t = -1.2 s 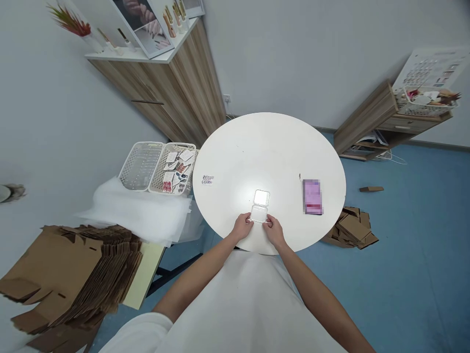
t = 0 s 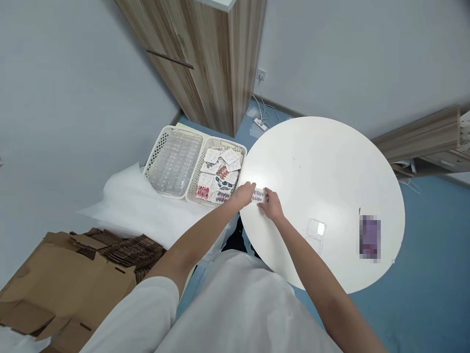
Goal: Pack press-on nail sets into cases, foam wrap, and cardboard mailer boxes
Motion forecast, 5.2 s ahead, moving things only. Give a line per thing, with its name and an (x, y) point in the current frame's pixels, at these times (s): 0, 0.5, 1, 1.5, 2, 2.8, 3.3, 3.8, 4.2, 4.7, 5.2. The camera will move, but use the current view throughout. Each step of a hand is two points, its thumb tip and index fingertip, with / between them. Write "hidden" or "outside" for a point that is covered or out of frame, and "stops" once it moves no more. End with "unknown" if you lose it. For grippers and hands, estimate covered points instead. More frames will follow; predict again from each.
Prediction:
clear plastic hinged case: (315, 238) (315, 238) (315, 238) (315, 238) (315, 238) (314, 241) (327, 255) (335, 262) (337, 266) stops
card of purple press-on nails: (258, 195) (259, 196) (280, 214) (314, 250) (312, 246) (314, 248) (328, 262) (336, 271) (339, 271) (336, 269) (338, 267)
left hand: (249, 199)/(254, 189) (249, 201)/(256, 190) (270, 221)/(276, 203) (304, 257)/(312, 240) (303, 253)/(310, 238) (307, 252)/(306, 243) (321, 261)/(314, 251) (328, 270)/(319, 256) (327, 265)/(319, 253) (327, 264)/(321, 254) (330, 270)/(321, 262)
right hand: (260, 204)/(265, 189) (262, 204)/(264, 191) (282, 221)/(286, 207) (314, 259)/(319, 240) (314, 257)/(317, 239) (320, 257)/(318, 240) (343, 263)/(336, 252) (350, 259)/(341, 248) (355, 268)/(346, 258) (346, 274)/(338, 257) (345, 275)/(340, 256)

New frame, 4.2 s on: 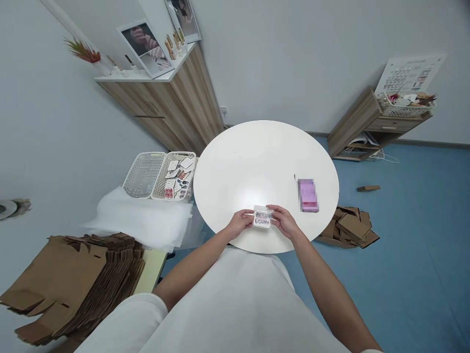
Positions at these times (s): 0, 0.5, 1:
right hand: (272, 212)/(269, 208) (271, 221)/(271, 213) (272, 222)/(274, 213)

